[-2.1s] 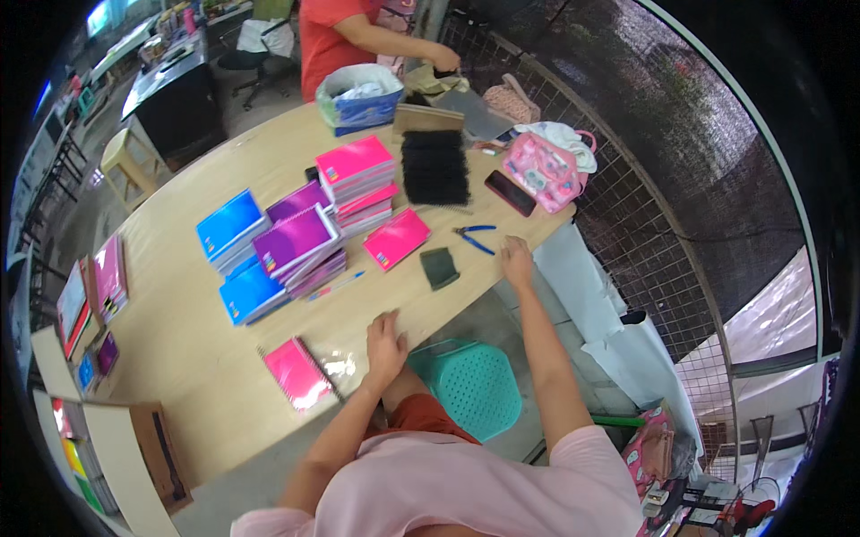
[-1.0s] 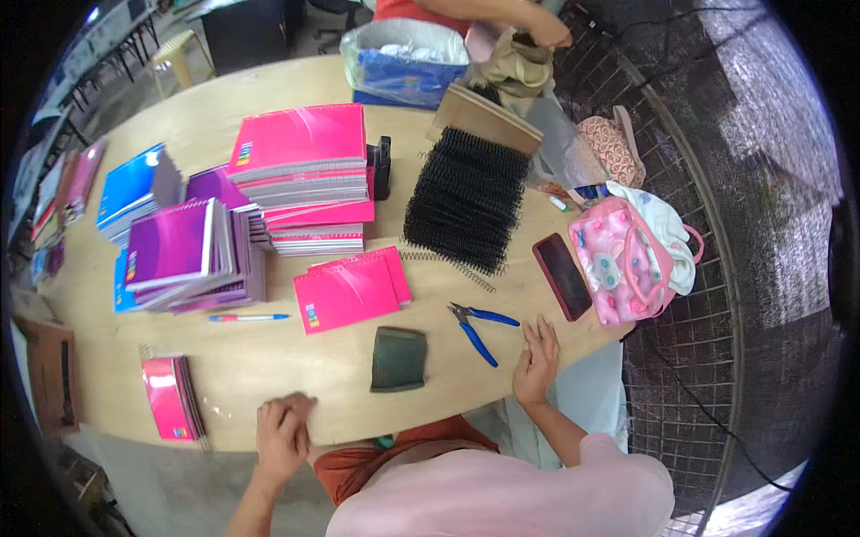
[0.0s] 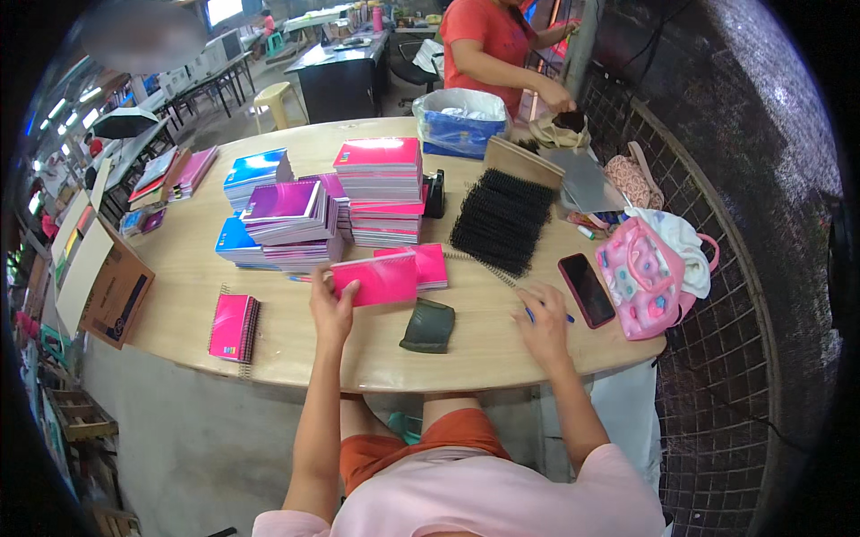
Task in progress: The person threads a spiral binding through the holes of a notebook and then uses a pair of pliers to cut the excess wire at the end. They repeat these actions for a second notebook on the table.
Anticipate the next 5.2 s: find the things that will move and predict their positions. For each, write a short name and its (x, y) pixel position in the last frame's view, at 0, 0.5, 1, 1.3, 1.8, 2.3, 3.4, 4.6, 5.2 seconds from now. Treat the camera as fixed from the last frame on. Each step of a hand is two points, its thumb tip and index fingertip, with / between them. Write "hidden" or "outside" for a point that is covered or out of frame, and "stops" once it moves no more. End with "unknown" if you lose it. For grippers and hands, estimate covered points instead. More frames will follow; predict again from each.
small pink notebook: (375, 279) (384, 325) (385, 320) (398, 323) (402, 322) (405, 322) (409, 328) (417, 340) (438, 345)
dark green rubber pad: (429, 326) (484, 308) (487, 294) (487, 294) (487, 294) (487, 294) (487, 294) (450, 323) (434, 321)
black spiral binding coil: hidden hidden (473, 230) (449, 300) (453, 310) (451, 311) (444, 322) (485, 355) (480, 349)
left hand: (353, 283)/(340, 263) (359, 325)/(360, 312) (375, 320)/(362, 308) (393, 321)/(372, 311) (398, 319)/(375, 310) (401, 320)/(377, 311) (419, 327)/(381, 313) (431, 343)/(391, 320) (450, 348)/(412, 322)
right hand: (513, 315)/(520, 291) (476, 335)/(477, 298) (473, 232)/(468, 219) (453, 303)/(443, 296) (443, 324)/(439, 312) (450, 316)/(447, 307) (440, 326)/(435, 312) (458, 330)/(447, 326) (464, 320)/(458, 326)

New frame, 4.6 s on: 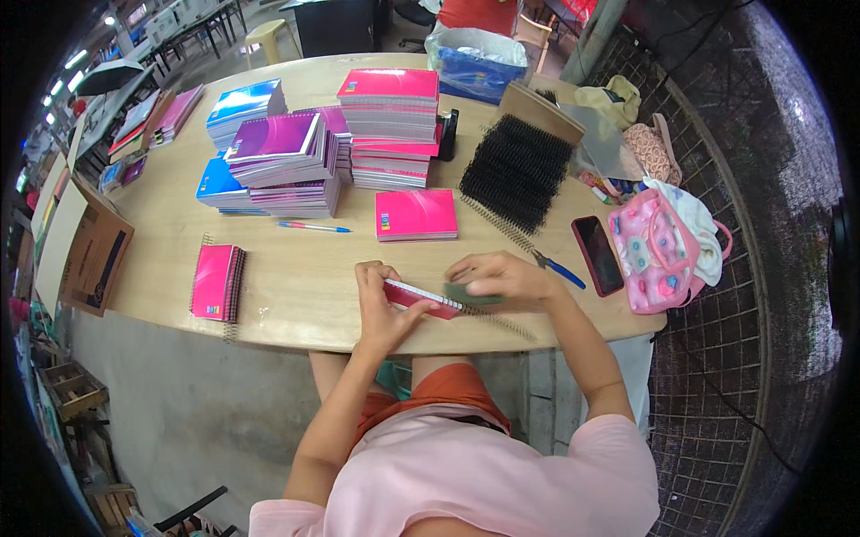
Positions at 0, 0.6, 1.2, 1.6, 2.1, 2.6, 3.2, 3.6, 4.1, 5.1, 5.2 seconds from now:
small pink notebook: (421, 299) (442, 305) (441, 305) (448, 311) (454, 314) (456, 313) (438, 321) (419, 326) (411, 334) stops
dark green rubber pad: (473, 291) (457, 290) (444, 293) (439, 286) (439, 292) (435, 275) (419, 306) stops
blue-handled pliers: (560, 270) (560, 270) (560, 270) (560, 270) (560, 270) (560, 270) (545, 263) (426, 269) (390, 287) (374, 294) (382, 292)
black spiral binding coil: (494, 320) (489, 313) (481, 311) (484, 312) (481, 315) (475, 304) (458, 305) (434, 305) (433, 315) (425, 314) (426, 316)
left hand: (436, 303)/(394, 277) (457, 309)/(417, 279) (418, 296)/(404, 269) (423, 296)/(410, 272) (431, 297)/(422, 281) (431, 299)/(418, 269) (416, 296)/(388, 247) (396, 303)/(361, 260) (394, 304)/(366, 257) (388, 303)/(361, 260) (385, 302)/(358, 261)
right hand: (469, 292)/(454, 284) (477, 281)/(468, 286) (471, 283)/(456, 286) (474, 261)/(462, 277) (466, 279)/(462, 288) (461, 279)/(455, 259) (534, 269)/(547, 243) (435, 286)/(436, 252) (433, 279)/(409, 261) (424, 277)/(400, 260) (424, 285)/(408, 262)

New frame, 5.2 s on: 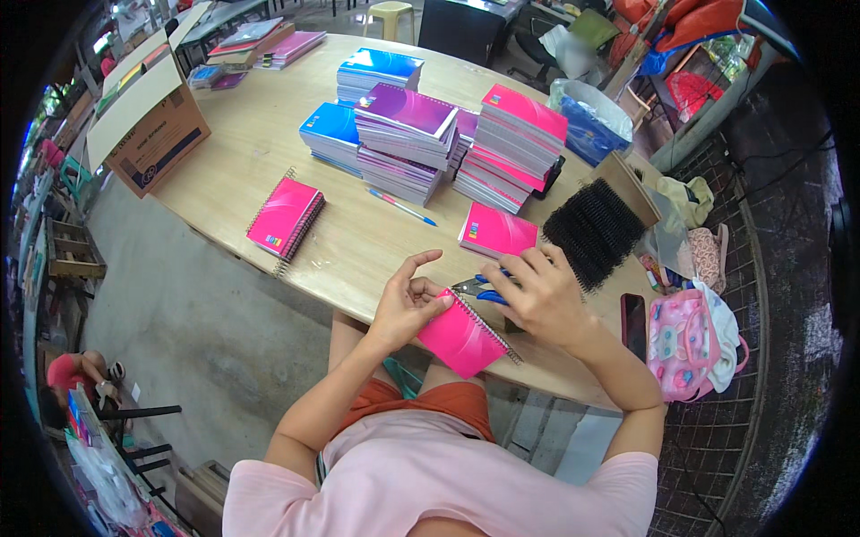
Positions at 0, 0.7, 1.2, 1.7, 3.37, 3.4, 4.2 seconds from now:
small pink notebook: (461, 336) (290, 228) (283, 216) stops
small pink notebook: (499, 231) (499, 231) (499, 231) (490, 224) (479, 293) (477, 293) (474, 307)
dark green rubber pad: (513, 324) (513, 324) (556, 312) (575, 318) (575, 318) (575, 318) (544, 303)
blue-handled pliers: (484, 286) (579, 330) (599, 331) stops
black spiral binding coil: (484, 325) (301, 238) (300, 227) stops
black spiral binding coil: hidden hidden hidden (552, 250) (516, 300) (510, 302) (535, 345)
left hand: (450, 299)/(437, 253) (320, 192)/(322, 189) (414, 233)/(412, 217) (466, 214)/(455, 204) (471, 290)/(463, 274) (471, 291)/(464, 275) (480, 313)/(456, 277)
right hand: (496, 297)/(490, 271) (572, 345)/(591, 321) (532, 342)/(545, 316) (554, 261)/(562, 255) (504, 308)/(507, 294) (504, 308)/(507, 294) (532, 303)/(517, 296)

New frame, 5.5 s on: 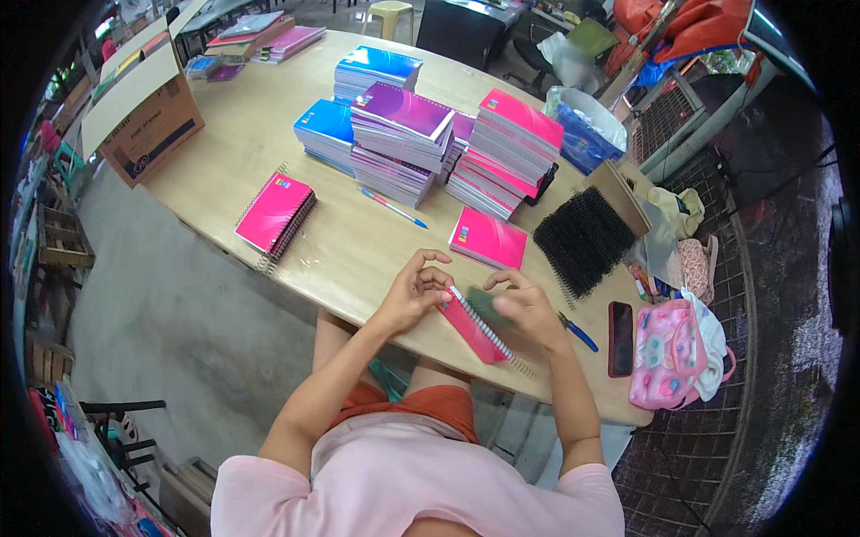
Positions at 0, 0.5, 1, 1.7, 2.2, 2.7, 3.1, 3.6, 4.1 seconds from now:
small pink notebook: (470, 326) (464, 329) (456, 330) (442, 318) (438, 326) (428, 313) (424, 316) (425, 322) (279, 192)
blue-handled pliers: (576, 332) (564, 330) (500, 301) (479, 278) (434, 294) (419, 284) (397, 281) (406, 291) (553, 278)
black spiral binding coil: (492, 336) (487, 324) (479, 320) (460, 299) (462, 313) (445, 293) (441, 298) (441, 300) (262, 168)
left hand: (451, 299)/(446, 261) (446, 302)/(437, 249) (439, 297)/(427, 246) (419, 287)/(405, 243) (419, 294)/(406, 245) (402, 284)/(391, 236) (400, 282)/(390, 236) (404, 286)/(395, 238) (246, 203)/(242, 177)
right hand: (495, 303)/(485, 305) (543, 323)/(565, 298) (500, 310)/(506, 277) (500, 291)/(505, 249) (467, 297)/(459, 269) (467, 272)/(460, 234) (444, 263)/(433, 248) (449, 276)/(441, 254) (553, 277)/(558, 257)

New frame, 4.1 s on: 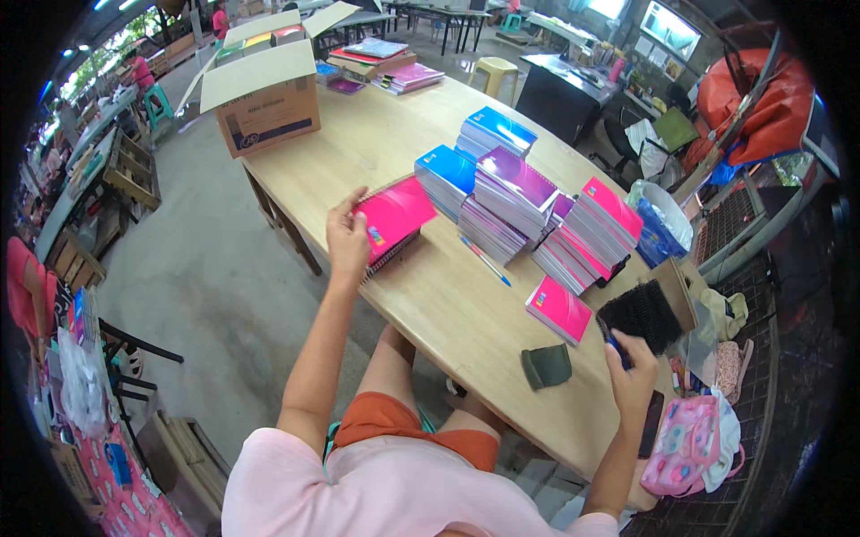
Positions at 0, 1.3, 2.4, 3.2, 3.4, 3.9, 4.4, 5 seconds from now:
small pink notebook: (394, 215) (384, 232) stops
small pink notebook: (559, 309) (565, 313) (555, 303) (505, 344) (543, 350) (541, 358) stops
blue-handled pliers: (615, 345) (621, 371) (622, 416) stops
black spiral binding coil: (384, 188) (371, 215) stops
black spiral binding coil: hidden hidden hidden (577, 349) (583, 356) (566, 378) (565, 375) (557, 380)
left hand: (362, 213)/(364, 189) (555, 298)/(540, 292) (545, 279)/(542, 257) (518, 351)/(509, 322) (531, 353)/(520, 327) (526, 363)/(513, 336) stops
right hand: (609, 350)/(617, 334) (607, 366)/(625, 356) (639, 333)/(650, 316) (582, 355)/(579, 344) (582, 361)/(580, 349) (566, 384)/(565, 374) (565, 382)/(563, 372) (557, 386)/(560, 373)

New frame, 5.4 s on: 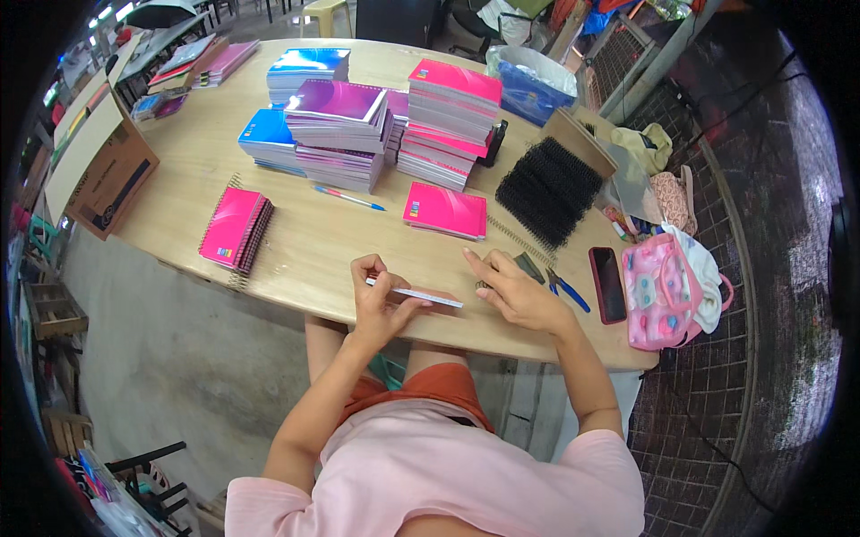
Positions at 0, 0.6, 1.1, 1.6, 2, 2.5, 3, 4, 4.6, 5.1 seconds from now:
small pink notebook: (417, 295) (410, 309) (418, 291) (425, 291) (429, 291) (447, 288) (455, 285) (452, 304) (465, 312) (453, 311)
dark green rubber pad: (527, 268) (527, 268) (527, 268) (527, 268) (513, 279) (549, 234) (525, 247) (468, 277) (463, 271) (458, 275)
black spiral binding coil: (484, 285) (473, 319) (476, 296) (469, 297) (489, 301) hidden hidden (487, 321) (484, 304) (470, 296)
left hand: (428, 303)/(403, 286) (411, 323)/(393, 318) (427, 295)/(399, 282) (435, 297)/(408, 281) (439, 301)/(413, 273) (461, 293)/(432, 265) (467, 288)/(438, 259) (426, 283)/(415, 255) (442, 290)/(428, 257) (434, 285)/(415, 244)
right hand: (479, 289)/(466, 268) (471, 325)/(466, 316) (469, 307)/(470, 290) (462, 302)/(462, 284) (499, 298)/(514, 264) (544, 238)/(556, 205) (442, 283)/(444, 242) (474, 288)/(465, 283) (468, 275)/(462, 255) (555, 304)/(573, 287)

